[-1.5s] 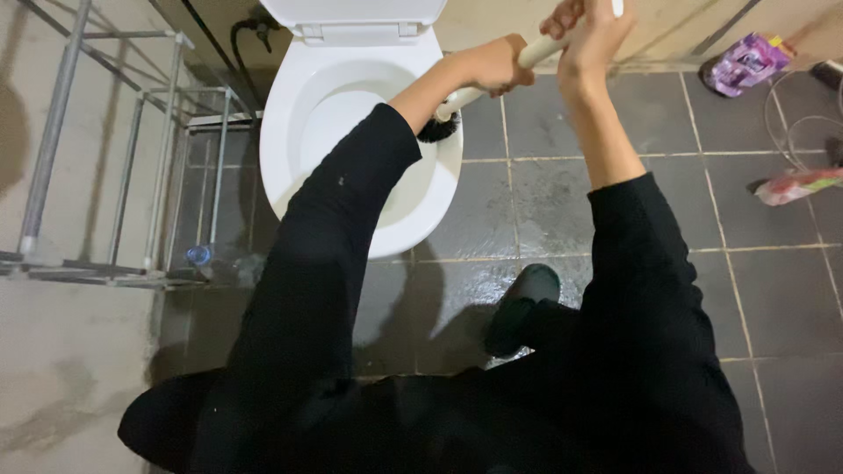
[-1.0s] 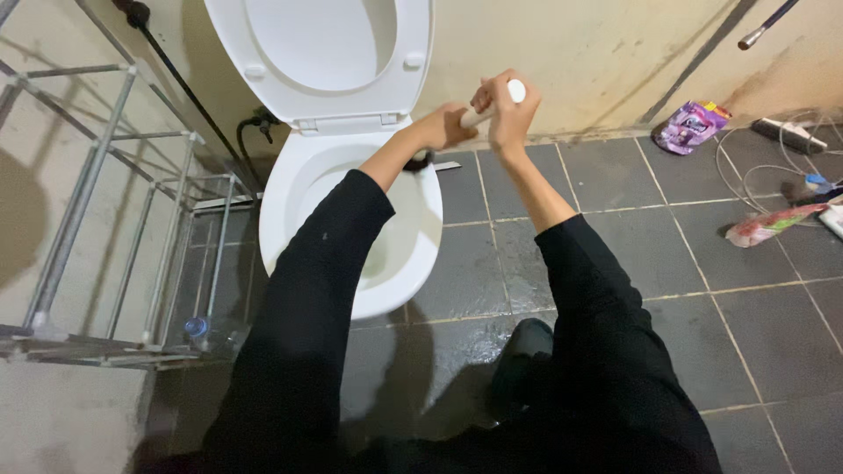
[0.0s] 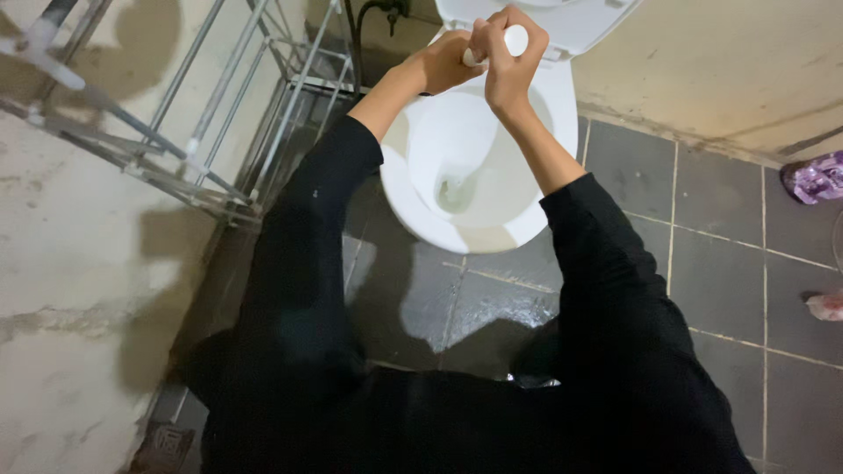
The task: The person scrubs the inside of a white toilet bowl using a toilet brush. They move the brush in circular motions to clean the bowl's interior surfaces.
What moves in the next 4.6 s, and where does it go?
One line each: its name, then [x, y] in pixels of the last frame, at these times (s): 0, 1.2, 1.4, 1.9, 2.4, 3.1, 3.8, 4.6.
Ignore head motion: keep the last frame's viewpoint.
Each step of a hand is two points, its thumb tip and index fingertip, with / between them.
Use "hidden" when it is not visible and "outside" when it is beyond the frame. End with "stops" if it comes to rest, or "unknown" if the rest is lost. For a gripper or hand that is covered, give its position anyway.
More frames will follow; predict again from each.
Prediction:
white toilet brush with black bristles: [470, 57] [466, 126] [503, 146] [488, 145] [519, 177] [538, 164] [469, 161] [486, 103]
left hand: [483, 68]/[474, 64] [494, 137]/[484, 138] [521, 159]/[514, 160] [512, 157]/[505, 153] [522, 181]/[527, 167] [551, 165]/[546, 161] [488, 165]/[475, 165] [491, 121]/[489, 111]
right hand: [485, 21]/[492, 48] [473, 60]/[475, 86] [488, 100]/[495, 106] [508, 108]/[508, 123] [514, 172]/[520, 181] [544, 139]/[546, 157] [491, 87]/[497, 94] [501, 83]/[507, 94]

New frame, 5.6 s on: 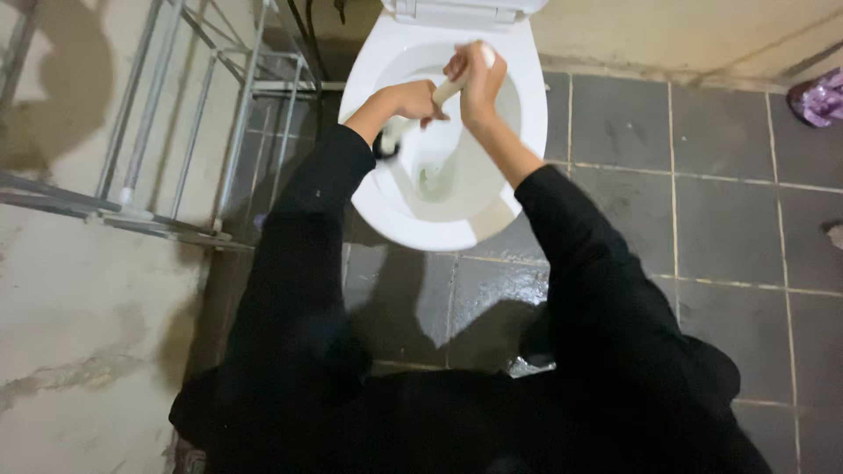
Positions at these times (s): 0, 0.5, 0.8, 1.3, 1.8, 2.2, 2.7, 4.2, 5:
white toilet brush with black bristles: [432, 101] [435, 134] [480, 73] [498, 81] [513, 115] [515, 113] [504, 142] [486, 142] [476, 89]
left hand: [450, 119]/[436, 119] [457, 142]/[440, 145] [486, 71]/[487, 70] [506, 93]/[502, 90] [531, 122]/[515, 130] [534, 124]/[520, 127] [520, 155]/[508, 156] [495, 153]/[487, 149] [482, 93]/[480, 92]
right hand: [462, 44]/[465, 58] [460, 47]/[471, 59] [497, 44]/[497, 60] [505, 48]/[512, 66] [519, 38]/[524, 50] [520, 34]/[523, 49] [506, 68]/[505, 81] [468, 108]/[469, 115] [488, 65]/[491, 83]

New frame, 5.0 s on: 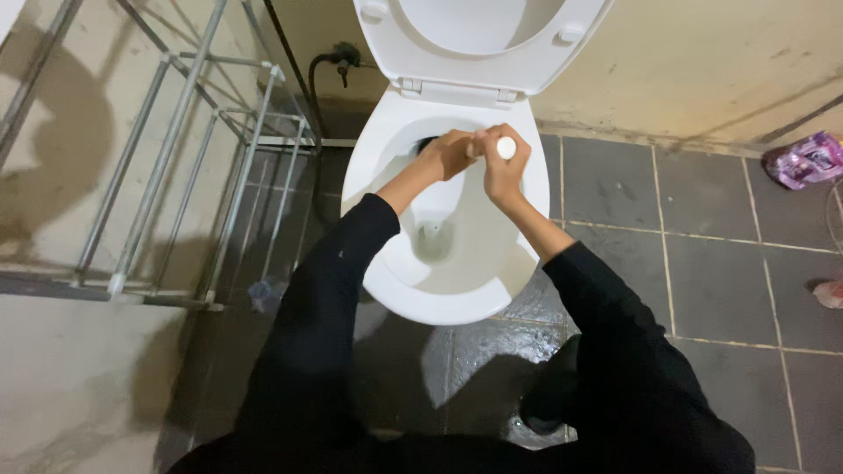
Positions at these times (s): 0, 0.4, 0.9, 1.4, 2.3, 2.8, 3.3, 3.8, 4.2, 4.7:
white toilet brush with black bristles: [469, 150] [458, 207] [445, 181] [442, 189] [473, 140] [480, 209] [497, 188] [479, 203] [496, 189] [421, 169]
left hand: [474, 153]/[471, 152] [475, 213]/[460, 218] [457, 192]/[446, 188] [451, 200]/[439, 201] [477, 148]/[474, 141] [493, 225]/[478, 223] [505, 191]/[504, 189] [483, 221]/[476, 222] [509, 192]/[506, 181] [429, 178]/[422, 182]
right hand: [482, 131]/[485, 147] [480, 141]/[488, 149] [466, 143]/[466, 155] [450, 159]/[455, 172] [483, 120]/[489, 135] [508, 162]/[519, 173] [494, 162]/[494, 174] [502, 143]/[517, 151] [484, 161]/[488, 172] [427, 155]/[433, 155]

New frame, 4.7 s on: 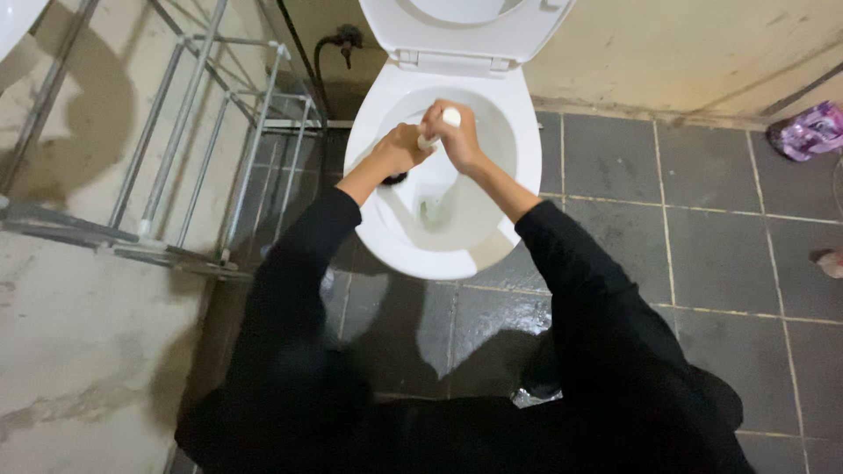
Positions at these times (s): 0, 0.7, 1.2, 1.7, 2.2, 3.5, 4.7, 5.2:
white toilet brush with black bristles: [423, 144] [456, 136] [445, 160] [450, 129] [433, 155] [493, 134] [619, 94] [584, 111]
left hand: [432, 154]/[425, 157] [465, 141]/[467, 130] [460, 170]/[447, 171] [451, 134]/[448, 138] [445, 167]/[437, 167] [507, 131]/[503, 126] [609, 99]/[615, 89] [576, 116]/[573, 111]
right hand: [427, 127]/[433, 127] [446, 130]/[451, 131] [467, 92]/[481, 96] [459, 124]/[464, 127] [456, 114]/[463, 118] [500, 127]/[504, 133] [667, 91]/[673, 94] [623, 104]/[625, 117]

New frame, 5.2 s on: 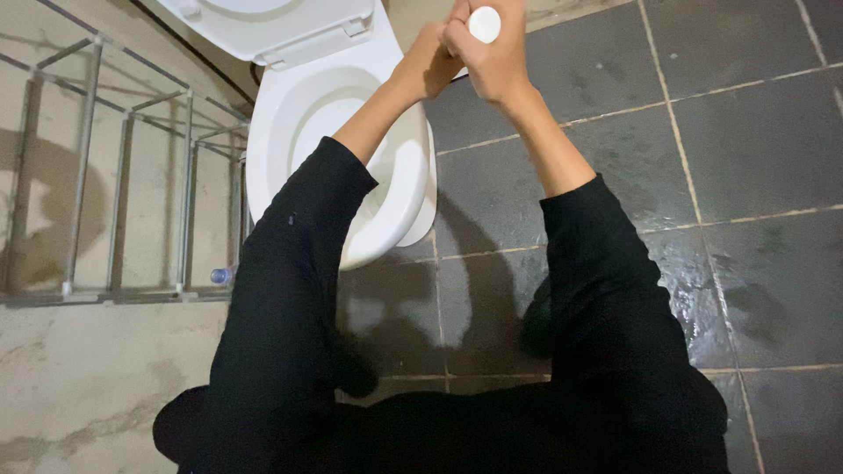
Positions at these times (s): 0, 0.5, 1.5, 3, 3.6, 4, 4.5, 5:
white toilet brush with black bristles: [449, 46] [477, 75] [301, 64] [232, 113] [248, 95] [260, 102] [245, 118] [262, 144]
left hand: [470, 48]/[470, 42] [493, 88]/[487, 79] [334, 52]/[339, 48] [257, 93]/[263, 84] [274, 75]/[282, 74] [290, 108]/[287, 102] [286, 108]/[282, 107] [308, 131]/[303, 142]
right hand: [452, 27]/[461, 41] [470, 22]/[480, 39] [267, 71]/[283, 72] [202, 118]/[217, 122] [227, 102]/[234, 105] [227, 47]/[240, 61] [194, 107]/[210, 112] [198, 136]/[211, 137]

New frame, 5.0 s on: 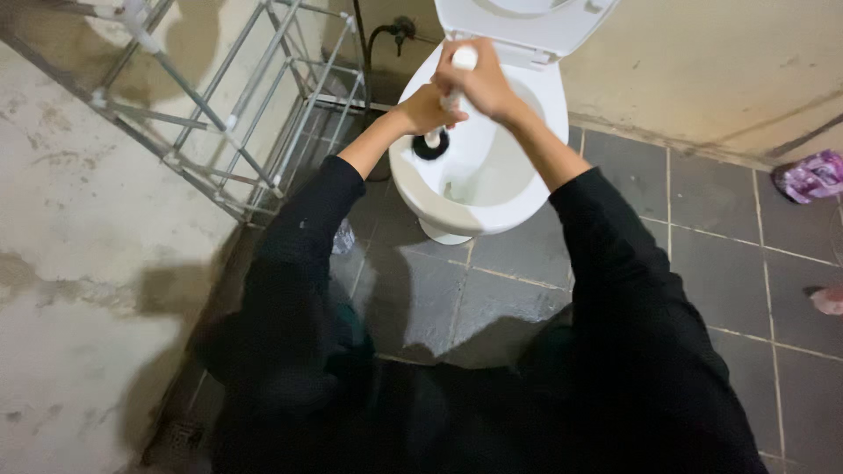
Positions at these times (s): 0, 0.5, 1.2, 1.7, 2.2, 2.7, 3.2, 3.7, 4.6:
white toilet brush with black bristles: [447, 105] [484, 119] [549, 80] [554, 91] [562, 100] [557, 134] [473, 118] [446, 92] [468, 125]
left hand: [467, 117]/[450, 122] [492, 141]/[481, 141] [554, 87]/[549, 82] [564, 105]/[556, 105] [569, 107]/[579, 102] [574, 149]/[552, 149] [496, 134]/[473, 128] [489, 88]/[490, 69] [491, 140]/[472, 142]
right hand: [441, 71]/[446, 78] [499, 63]/[501, 73] [570, 59]/[571, 70] [579, 66]/[577, 77] [588, 67]/[583, 81] [585, 82]/[581, 91] [480, 53]/[486, 66] [438, 67]/[446, 72] [470, 65]/[474, 76]

